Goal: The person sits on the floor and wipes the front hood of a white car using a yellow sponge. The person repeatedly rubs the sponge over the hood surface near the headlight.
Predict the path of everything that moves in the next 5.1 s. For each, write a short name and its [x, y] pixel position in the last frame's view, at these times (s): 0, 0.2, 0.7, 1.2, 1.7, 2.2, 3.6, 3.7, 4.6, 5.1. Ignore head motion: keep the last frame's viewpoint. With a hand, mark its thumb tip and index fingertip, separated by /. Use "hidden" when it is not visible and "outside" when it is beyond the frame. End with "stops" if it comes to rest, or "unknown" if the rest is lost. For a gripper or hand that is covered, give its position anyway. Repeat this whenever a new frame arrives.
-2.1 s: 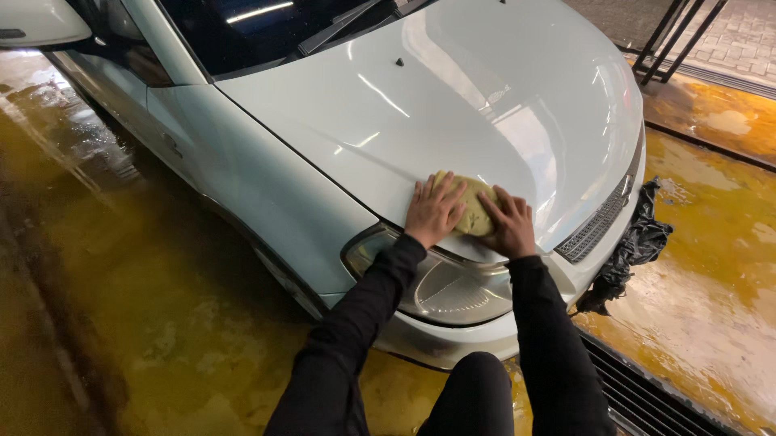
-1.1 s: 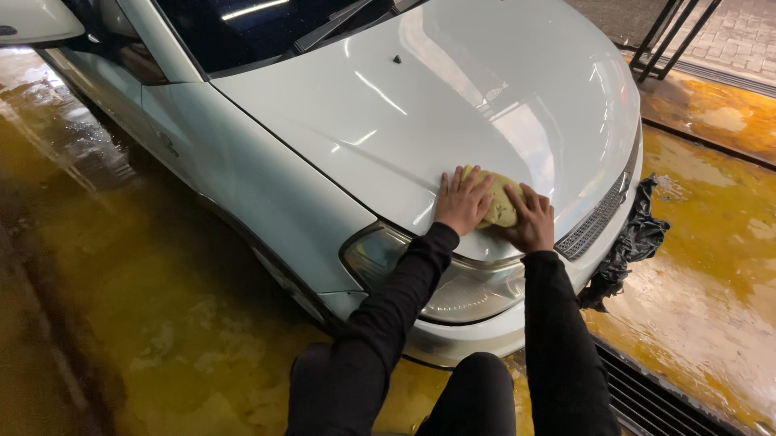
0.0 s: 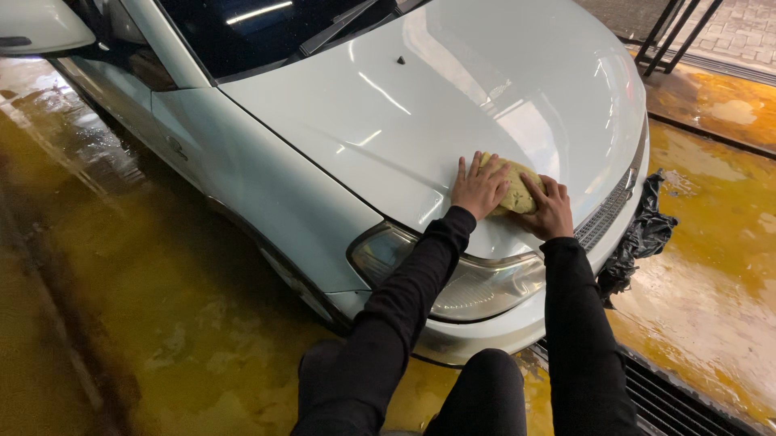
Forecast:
yellow sponge: [509, 185] [508, 205] [512, 189] [496, 237] [510, 190] [480, 229] [462, 203] [459, 224] [446, 157] [411, 179]
left hand: [520, 179]/[525, 156] [520, 204]/[524, 182] [523, 186]/[527, 161] [501, 241]/[507, 219] [523, 190]/[525, 168] [482, 237]/[490, 208] [470, 206]/[473, 183] [468, 228]/[470, 204] [448, 152]/[447, 151] [413, 178]/[424, 151]
right hand: [504, 218]/[517, 167] [503, 239]/[517, 188] [506, 221]/[518, 171] [488, 275]/[503, 223] [505, 222]/[518, 174] [476, 265]/[482, 222] [455, 243]/[466, 190] [452, 263]/[466, 210] [437, 192]/[444, 142] [409, 218]/[414, 164]

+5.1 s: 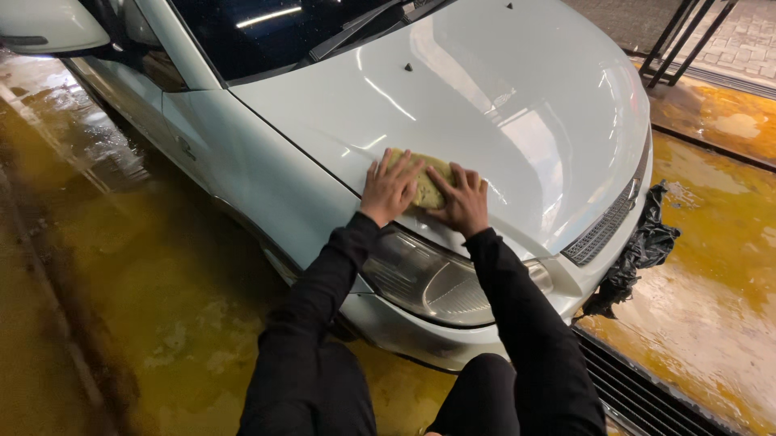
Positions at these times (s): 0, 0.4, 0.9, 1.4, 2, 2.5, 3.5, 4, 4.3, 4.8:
yellow sponge: [421, 180] [422, 143] [411, 219] [410, 137] [415, 216] [407, 144] [395, 158] [396, 166] [392, 219] [386, 144]
left hand: [423, 179]/[434, 154] [431, 134]/[433, 129] [417, 224]/[413, 209] [417, 125]/[417, 121] [415, 220]/[415, 204] [406, 136]/[412, 124] [395, 158]/[401, 137] [394, 165]/[402, 152] [386, 226]/[393, 200] [383, 136]/[389, 116]
right hand: [418, 218]/[424, 166] [417, 168]/[419, 122] [411, 257]/[416, 202] [401, 164]/[411, 117] [416, 258]/[420, 202] [403, 173]/[406, 124] [389, 192]/[398, 139] [394, 198]/[396, 154] [392, 256]/[396, 203] [374, 172]/[383, 123]

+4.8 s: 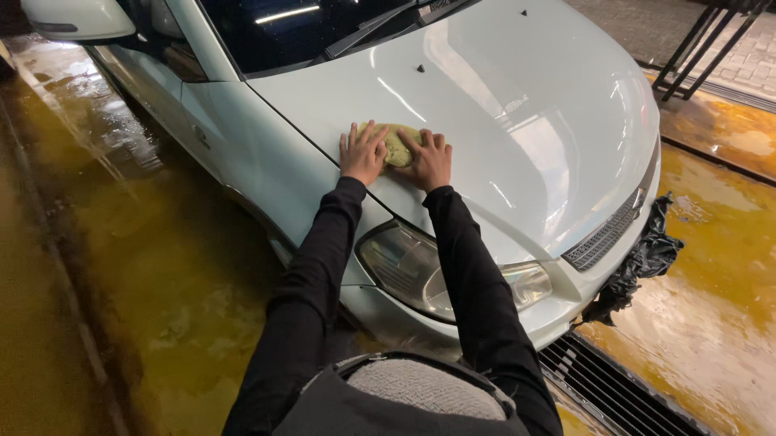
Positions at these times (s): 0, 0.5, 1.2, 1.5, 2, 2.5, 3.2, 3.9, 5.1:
yellow sponge: [394, 145] [397, 218] [407, 165] [418, 229] [433, 143] [438, 189] [460, 158] [477, 185] [490, 182]
left hand: [392, 137]/[398, 119] [390, 220]/[397, 203] [410, 156]/[417, 144] [412, 234]/[421, 212] [436, 134]/[446, 114] [439, 187]/[448, 170] [462, 149]/[470, 129] [479, 181]/[489, 158] [493, 178]/[494, 154]
right hand: [382, 172]/[393, 124] [398, 256]/[400, 202] [402, 197]/[406, 148] [419, 271]/[425, 217] [424, 174]/[435, 123] [435, 225]/[441, 174] [450, 188]/[463, 141] [469, 218]/[484, 169] [484, 208]/[491, 164]

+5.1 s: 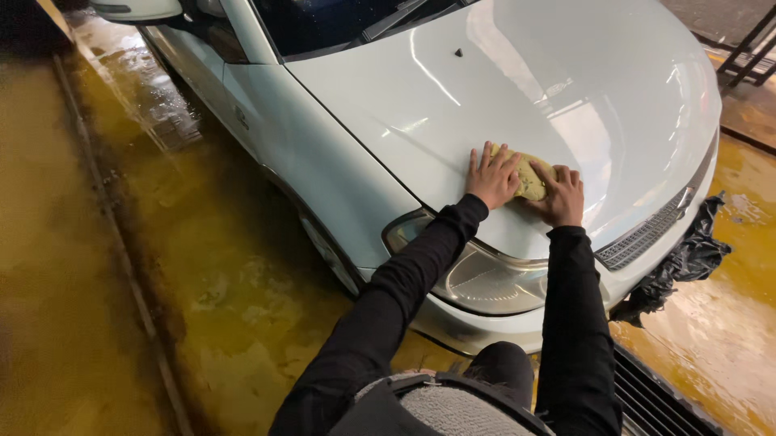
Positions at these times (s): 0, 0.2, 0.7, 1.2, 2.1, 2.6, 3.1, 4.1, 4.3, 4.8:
yellow sponge: [525, 176] [521, 183] [518, 216] [531, 180] [548, 181] [543, 214] [564, 196] [571, 196] [575, 189] [550, 238]
left hand: [529, 172]/[531, 147] [525, 184]/[529, 159] [522, 210]/[531, 184] [539, 173]/[545, 149] [558, 174]/[571, 145] [555, 212]/[564, 189] [577, 191]/[589, 162] [591, 192]/[600, 166] [599, 182]/[606, 158] [565, 238]/[582, 213]
right hand: [517, 201]/[528, 156] [514, 210]/[526, 165] [509, 248]/[522, 197] [522, 206]/[536, 158] [531, 210]/[554, 158] [531, 245]/[549, 196] [549, 224]/[573, 172] [553, 220]/[583, 172] [557, 211]/[589, 166] [525, 263]/[567, 220]

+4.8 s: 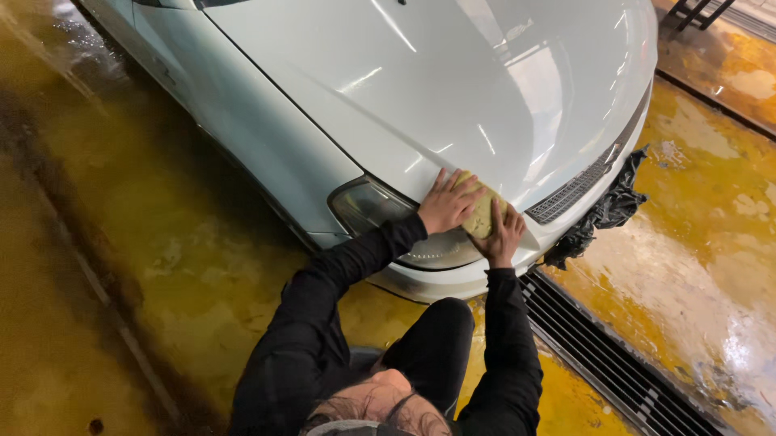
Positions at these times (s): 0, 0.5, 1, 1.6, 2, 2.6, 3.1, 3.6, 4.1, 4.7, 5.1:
yellow sponge: [478, 206] [484, 179] [441, 193] [457, 169] [436, 199] [452, 108] [433, 186] [437, 99] [422, 151] [418, 104] [413, 115]
left hand: [489, 207]/[506, 183] [500, 175]/[514, 152] [448, 189]/[464, 166] [459, 170]/[473, 147] [442, 211]/[447, 175] [462, 101]/[465, 85] [429, 196]/[436, 169] [436, 94]/[446, 75] [433, 165]/[436, 138] [422, 101]/[429, 80] [419, 116]/[430, 100]
right hand: [457, 228]/[494, 188] [469, 199]/[502, 157] [430, 216]/[452, 173] [443, 197]/[462, 149] [427, 231]/[442, 181] [435, 133]/[457, 82] [424, 222]/[439, 169] [423, 128]/[443, 75] [410, 188]/[426, 137] [401, 136]/[420, 80] [402, 146]/[415, 95]

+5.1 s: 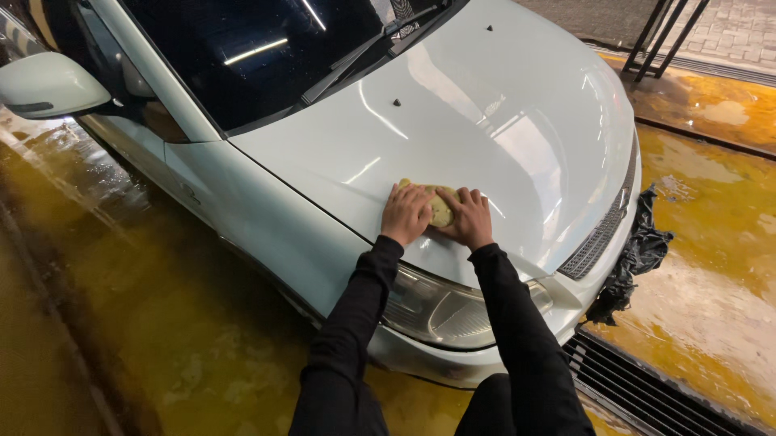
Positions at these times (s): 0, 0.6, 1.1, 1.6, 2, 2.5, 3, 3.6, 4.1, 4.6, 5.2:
yellow sponge: [433, 205] [428, 208] [422, 182] [416, 247] [392, 174] [394, 213] [349, 194] [360, 226] [396, 249] [405, 239] [431, 238]
left hand: [440, 205]/[446, 188] [429, 208]/[441, 187] [425, 175]/[435, 165] [420, 251]/[427, 228] [394, 167]/[402, 149] [392, 210]/[400, 194] [347, 183]/[353, 162] [355, 221]/[355, 219] [389, 246]/[394, 219] [403, 229]/[408, 214] [431, 234]/[429, 207]
right hand: [427, 234]/[431, 186] [421, 240]/[432, 187] [412, 207]/[420, 161] [413, 281]/[420, 227] [380, 202]/[381, 153] [391, 249]/[387, 195] [349, 226]/[340, 179] [363, 264]/[350, 216] [393, 285]/[388, 240] [400, 269]/[399, 223] [426, 272]/[425, 225]

